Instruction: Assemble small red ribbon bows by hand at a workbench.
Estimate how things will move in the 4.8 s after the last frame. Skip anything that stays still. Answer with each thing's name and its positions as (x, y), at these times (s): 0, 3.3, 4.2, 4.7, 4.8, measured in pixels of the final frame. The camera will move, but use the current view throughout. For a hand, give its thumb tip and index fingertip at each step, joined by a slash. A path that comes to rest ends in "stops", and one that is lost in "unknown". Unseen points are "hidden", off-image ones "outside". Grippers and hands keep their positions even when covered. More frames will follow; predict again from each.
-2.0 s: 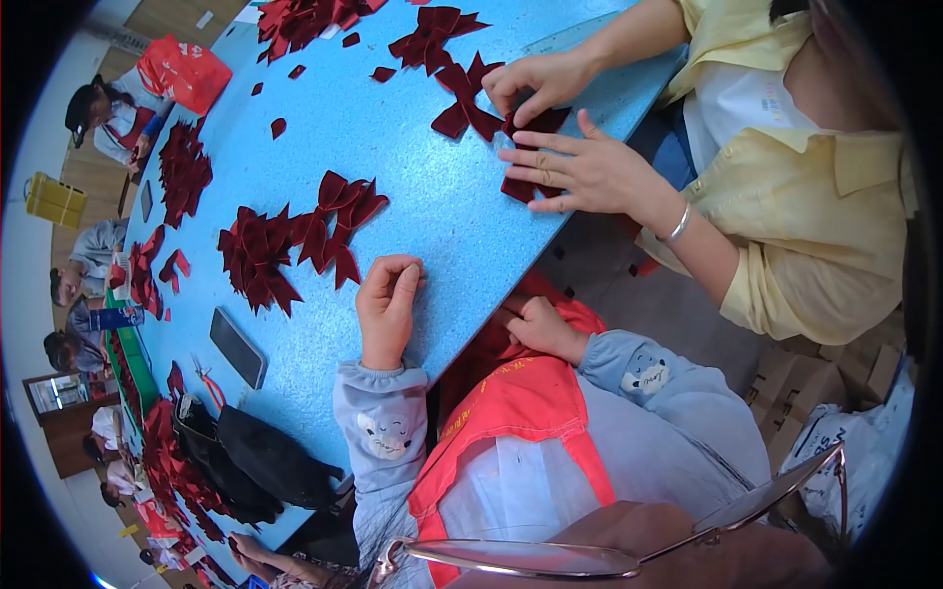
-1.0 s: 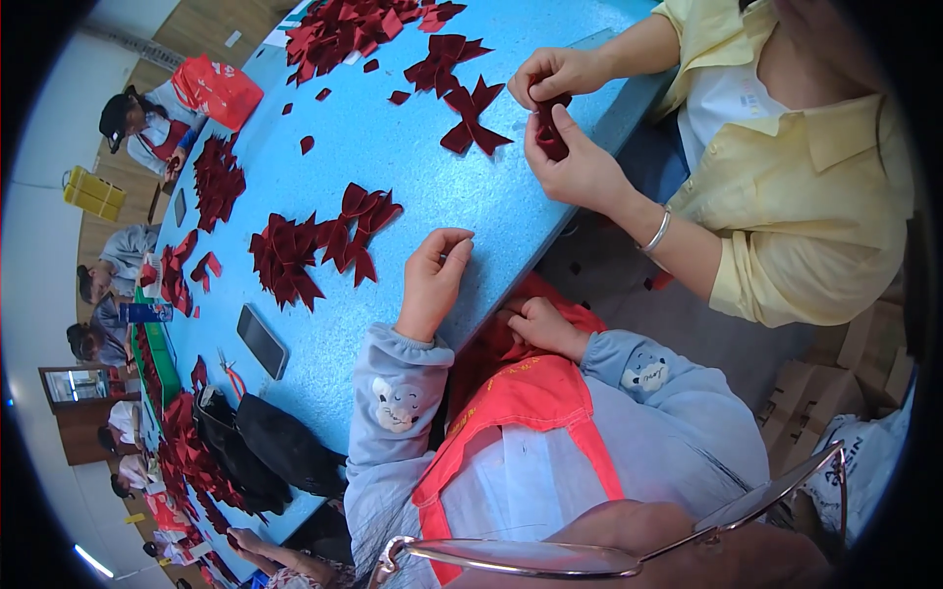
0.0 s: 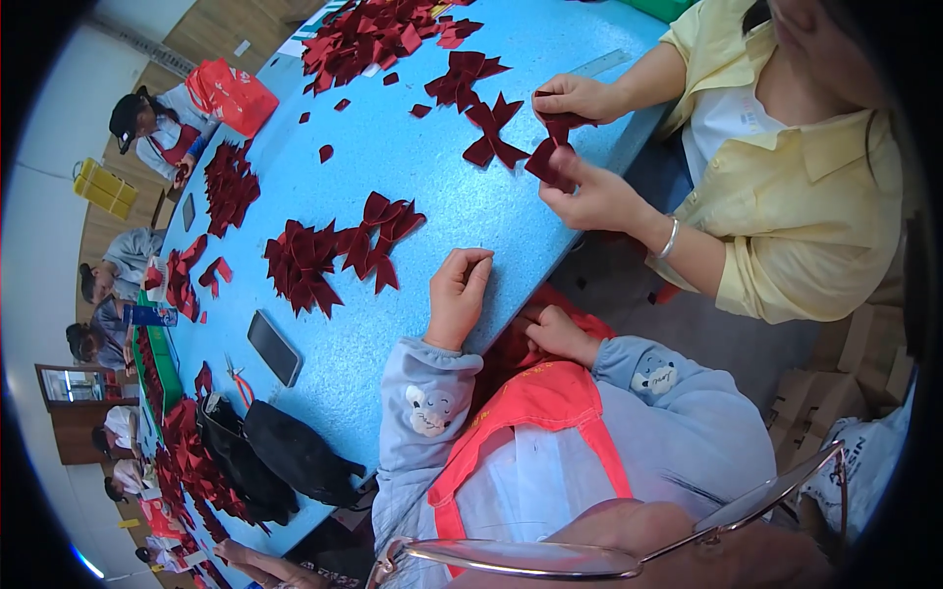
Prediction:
right hand: (516, 320)/(514, 328) (518, 323)/(514, 329) (528, 319)/(523, 322) (536, 317)/(532, 320) (538, 317)/(534, 318)

